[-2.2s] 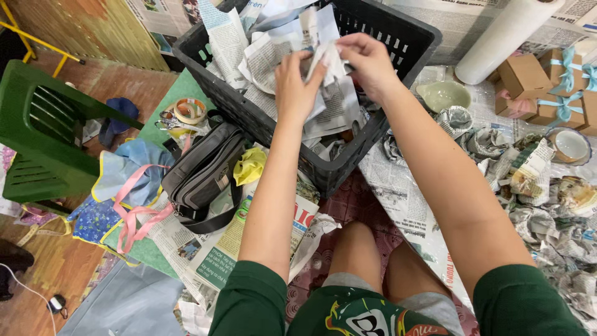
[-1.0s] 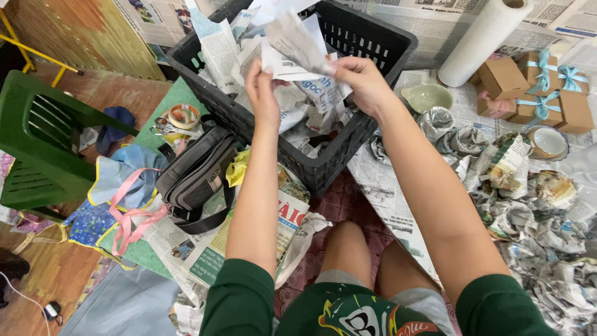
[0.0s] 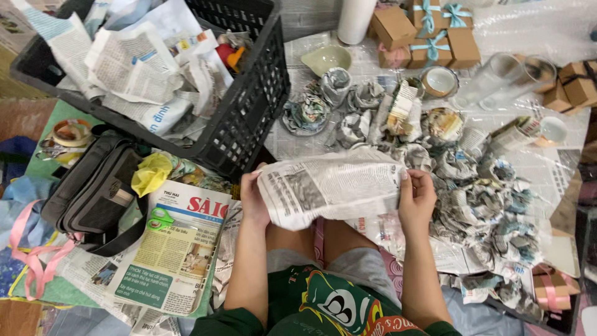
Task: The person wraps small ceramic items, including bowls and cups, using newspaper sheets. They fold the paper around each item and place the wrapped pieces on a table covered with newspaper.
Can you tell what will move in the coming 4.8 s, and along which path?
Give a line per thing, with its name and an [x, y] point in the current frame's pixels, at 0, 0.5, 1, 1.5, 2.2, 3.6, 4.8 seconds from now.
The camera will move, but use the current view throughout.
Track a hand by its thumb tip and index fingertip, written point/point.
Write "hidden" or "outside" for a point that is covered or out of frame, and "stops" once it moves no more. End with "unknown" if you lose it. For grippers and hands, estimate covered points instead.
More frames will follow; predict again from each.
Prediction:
newspaper sheet: [331, 189] [315, 247] [311, 196] [326, 175] [324, 183] [327, 177] [338, 162]
tall patterned ceramic cup: hidden [367, 157] [359, 158] [408, 169] [349, 198] [349, 176] hidden
left hand: [250, 171]/[270, 166] [290, 203]/[308, 207] [290, 200]/[285, 188] [322, 199]/[314, 185] [319, 196]/[303, 187] [333, 184]/[341, 180] [334, 183]/[329, 167]
right hand: [403, 177]/[403, 174] [362, 204]/[360, 197] [358, 178]/[362, 170] [404, 193]/[417, 188] [362, 201]/[361, 198] [351, 183]/[362, 169] [338, 214]/[356, 170]

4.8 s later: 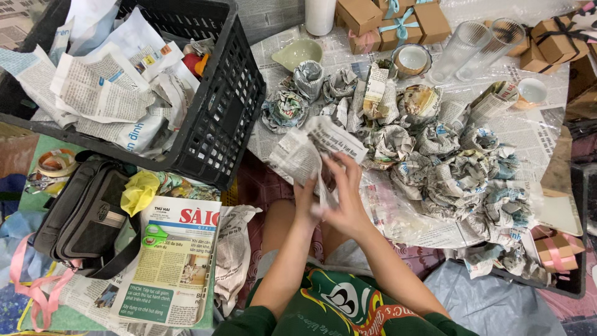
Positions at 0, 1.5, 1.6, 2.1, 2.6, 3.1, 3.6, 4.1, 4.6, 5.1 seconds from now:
newspaper sheet: [312, 154] [312, 177] [308, 173] [320, 170] [336, 175] [348, 182] [346, 175] [344, 177] [340, 174] [335, 172]
tall patterned ceramic cup: hidden hidden hidden hidden [337, 177] [348, 185] [344, 176] [344, 177] [340, 174] [337, 174]
left hand: [314, 175]/[308, 161] [305, 187]/[314, 172] [309, 187]/[312, 169] [322, 172]/[318, 161] [363, 187]/[341, 172] [369, 200]/[347, 169] [359, 184]/[348, 159] [352, 186]/[343, 166] [342, 175]/[338, 165] [331, 175]/[315, 157]
right hand: [316, 205]/[328, 160] [333, 205]/[335, 174] [336, 201]/[339, 173] [352, 189]/[348, 166] [362, 185]/[367, 174] [368, 176]/[352, 171] [354, 169]/[347, 165] [359, 181]/[358, 165] [352, 177]/[351, 170] [348, 176]/[350, 169]

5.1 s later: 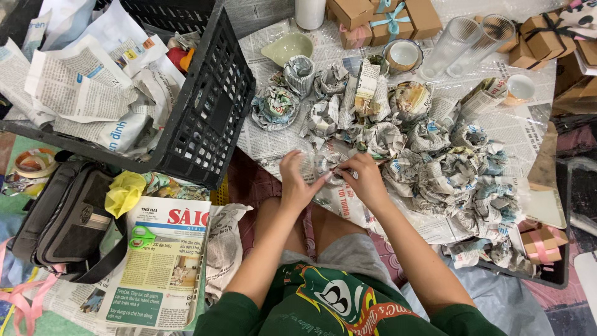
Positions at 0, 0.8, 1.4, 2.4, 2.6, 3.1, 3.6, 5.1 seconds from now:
newspaper sheet: [328, 170] [334, 173] [337, 168] [334, 165] [338, 172] [325, 171] [289, 137] [295, 122]
tall patterned ceramic cup: [330, 172] [334, 173] [337, 168] [334, 165] [338, 172] [325, 171] [289, 137] [295, 122]
left hand: [324, 174]/[307, 156] [333, 182]/[330, 170] [332, 185]/[327, 178] [329, 187]/[328, 177] [330, 189]/[327, 179] [329, 199]/[309, 166] [298, 147]/[288, 131] [303, 138]/[286, 126]
right hand: [341, 174]/[342, 166] [342, 176]/[342, 169] [348, 190]/[345, 180] [340, 191]/[343, 176] [336, 192]/[334, 159] [320, 186]/[318, 154] [285, 145]/[276, 114] [299, 132]/[294, 99]

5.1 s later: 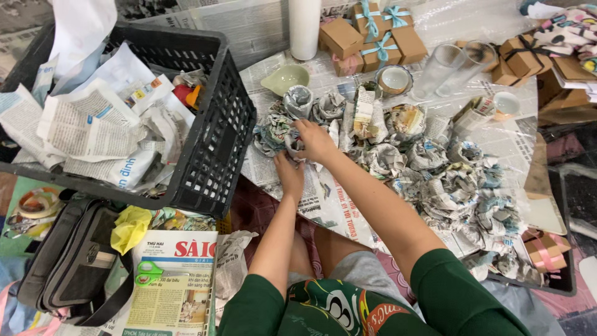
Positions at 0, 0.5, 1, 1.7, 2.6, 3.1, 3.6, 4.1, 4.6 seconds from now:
tan teacup with white inside: [394, 80] [394, 80] [394, 80] [393, 78] [406, 102] [331, 190] [334, 180] stops
blue-rimmed scalloped dish: [394, 83] [394, 83] [394, 83] [392, 82] [401, 108] [329, 194] [326, 186] [342, 182] [342, 182]
left hand: [304, 162]/[287, 151] [318, 169]/[292, 160] [337, 176]/[330, 167] [341, 173]/[334, 164] [330, 170]/[327, 164] [308, 199]/[306, 187] [314, 191]/[304, 180] [361, 213]/[354, 197] [445, 248]/[446, 240]
right hand: [300, 157]/[294, 125] [298, 163]/[307, 127] [421, 89]/[419, 83] [405, 86]/[404, 91] [430, 109]/[417, 116] [348, 199]/[344, 200] [355, 195]/[355, 190] [439, 244]/[452, 242] [540, 234]/[557, 236]

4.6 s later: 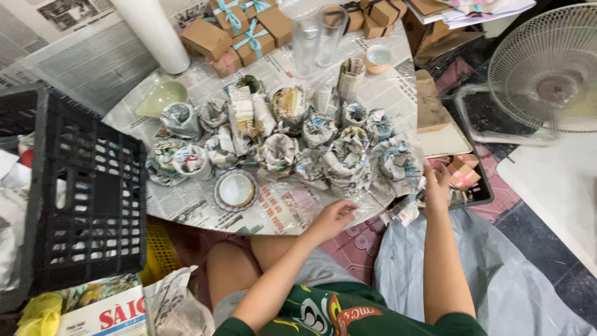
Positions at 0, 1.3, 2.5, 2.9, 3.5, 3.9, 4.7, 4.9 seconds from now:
newspaper-wrapped bundle with blue print: [399, 165] [393, 169] [416, 166] [327, 108] [245, 69] [267, 79] [305, 63] [352, 53]
left hand: [353, 213]/[354, 206] [406, 180]/[374, 190] [410, 162]/[378, 163] [309, 115]/[280, 125] [222, 66]/[207, 72] [244, 70]/[221, 75] [290, 57]/[261, 55] [341, 53]/[303, 48]
right hand: [428, 168]/[443, 163] [411, 153]/[419, 156] [447, 153]/[447, 157] [349, 93]/[358, 85] [258, 52]/[271, 51] [272, 66]/[277, 55] [316, 53]/[317, 44] [367, 47]/[361, 43]

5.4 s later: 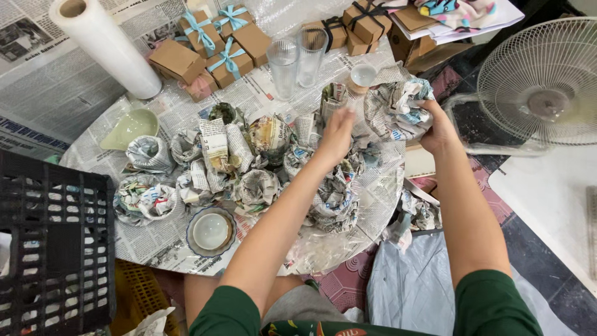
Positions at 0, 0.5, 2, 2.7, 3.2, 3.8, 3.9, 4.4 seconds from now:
tan teacup with white inside: [211, 231] [211, 231] [211, 231] [211, 231] [211, 231] [201, 240] [201, 242] [267, 251]
newspaper-wrapped bundle with blue print: [401, 107] [388, 117] [373, 115] stops
left hand: [352, 108]/[349, 106] [346, 129]/[338, 104] [339, 219]/[333, 190] [334, 221]/[320, 191] [176, 276]/[161, 264] [198, 279]/[201, 270] [198, 276]/[203, 270] [202, 259]/[215, 262]
right hand: [422, 101]/[413, 97] [401, 115]/[406, 106] [348, 241]/[364, 197] [333, 239]/[357, 194] [280, 263]/[281, 248] [210, 239]/[223, 234] [211, 243]/[223, 237] [277, 257]/[283, 262]

